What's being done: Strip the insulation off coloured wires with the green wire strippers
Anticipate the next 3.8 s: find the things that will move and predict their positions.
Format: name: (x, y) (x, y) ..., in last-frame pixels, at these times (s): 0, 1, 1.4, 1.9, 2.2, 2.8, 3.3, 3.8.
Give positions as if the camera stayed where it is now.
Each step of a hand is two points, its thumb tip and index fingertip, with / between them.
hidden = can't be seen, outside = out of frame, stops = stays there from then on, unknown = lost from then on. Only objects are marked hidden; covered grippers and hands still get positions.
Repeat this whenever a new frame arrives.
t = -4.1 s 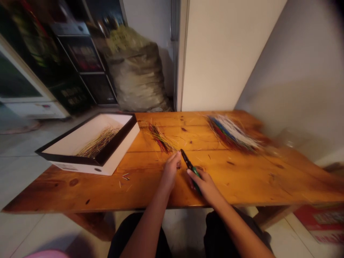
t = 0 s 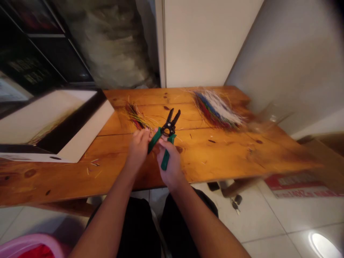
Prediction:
green-handled wire strippers: (167, 133) (170, 132) (166, 136) (150, 145) (148, 146) (147, 146) (146, 148) (150, 145)
thin yellow wire: (148, 131) (143, 130) (140, 130) (131, 129) (133, 131) (134, 131) (136, 131) (120, 130)
right hand: (159, 139)/(154, 130) (164, 141)/(162, 134) (160, 142)/(158, 138) (149, 147)/(145, 153) (147, 148)/(144, 158) (146, 148)/(145, 159) (144, 150)/(146, 162) (148, 145)/(149, 161)

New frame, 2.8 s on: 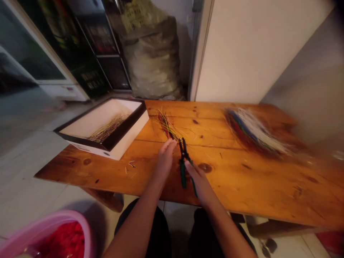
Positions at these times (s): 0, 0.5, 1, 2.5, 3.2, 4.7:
thin yellow wire: (175, 141) (176, 142) (163, 139) (164, 134) (164, 134) (178, 143)
left hand: (176, 141)/(173, 149) (179, 143)/(179, 147) (168, 137)/(174, 142) (161, 136)/(166, 133) (162, 136)/(167, 133) (175, 141)/(181, 149)
right hand: (186, 160)/(180, 169) (184, 162)/(182, 173) (188, 158)/(184, 172) (190, 162)/(183, 170) (190, 162)/(183, 170) (188, 160)/(188, 173)

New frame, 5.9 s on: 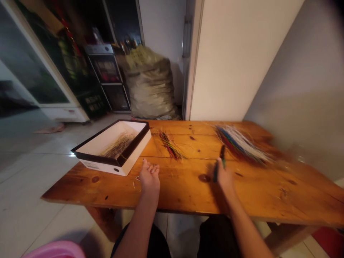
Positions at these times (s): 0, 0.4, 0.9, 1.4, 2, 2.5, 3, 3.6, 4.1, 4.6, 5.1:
green-handled wire strippers: hidden (215, 154) (218, 163) stops
thin yellow wire: (147, 162) (158, 159) (171, 160) (186, 156) hidden hidden (212, 160) (208, 159) (208, 158) (208, 159) (214, 179)
left hand: (151, 157)/(152, 167) (153, 155)/(153, 165) (163, 156)/(163, 165) (176, 153)/(177, 161) (171, 153)/(172, 163) (188, 180)/(193, 180) (196, 167)/(198, 167) (206, 158)/(204, 158) (207, 157)/(205, 159) (208, 160)/(207, 161) (209, 169)/(212, 165)

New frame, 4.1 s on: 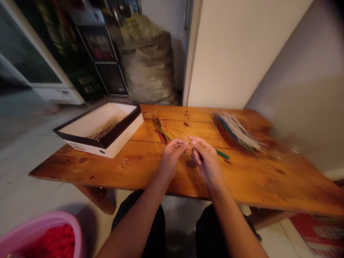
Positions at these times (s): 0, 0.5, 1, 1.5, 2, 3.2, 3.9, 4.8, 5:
thin yellow wire: (190, 144) (190, 146) (191, 166) (188, 162) (182, 145) stops
left hand: (189, 144)/(187, 146) (189, 146)/(189, 148) (187, 155)/(191, 152) (184, 145)/(181, 149) (178, 143)/(179, 140) (181, 149)/(182, 154) (180, 146)/(179, 147) (176, 146)/(178, 142) (177, 147)/(178, 145)
right hand: (193, 141)/(188, 139) (192, 141)/(192, 146) (188, 153)/(196, 161) (186, 148)/(187, 153) (189, 147)/(188, 150) (187, 150)/(185, 150) stops

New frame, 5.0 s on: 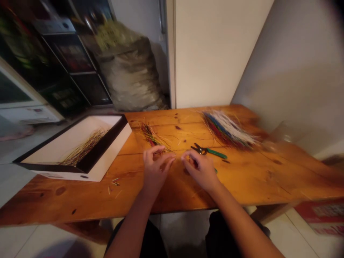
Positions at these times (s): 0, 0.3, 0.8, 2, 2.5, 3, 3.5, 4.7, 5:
thin yellow wire: (178, 156) (179, 158) (176, 156) (178, 158) (176, 159) (177, 156) (179, 158) (173, 156) (170, 154)
left hand: (172, 158)/(173, 156) (174, 159)/(173, 159) (172, 157)/(172, 158) (173, 156)/(173, 157) (171, 158)/(174, 163) (168, 158)/(168, 154) (174, 159)/(174, 158) (169, 157)/(167, 158) (155, 150)/(153, 152)

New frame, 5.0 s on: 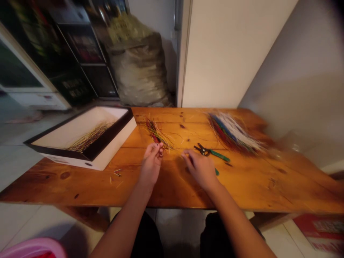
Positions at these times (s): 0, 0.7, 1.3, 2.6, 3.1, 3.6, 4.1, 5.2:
thin yellow wire: (173, 150) (173, 158) (183, 161) (179, 158) (176, 156) (170, 168) (170, 179) hidden
left hand: (159, 145)/(157, 147) (165, 147)/(161, 148) (175, 151)/(176, 152) (178, 153)/(178, 153) (173, 153)/(173, 154) (155, 152)/(155, 151) (177, 188)/(178, 189) (106, 137)/(103, 140)
right hand: (184, 155)/(183, 155) (179, 158)/(177, 158) (184, 155)/(182, 157) (182, 156)/(182, 160) (181, 155)/(179, 163) (185, 183)/(183, 191) (180, 193)/(177, 198) (181, 184)/(177, 192)

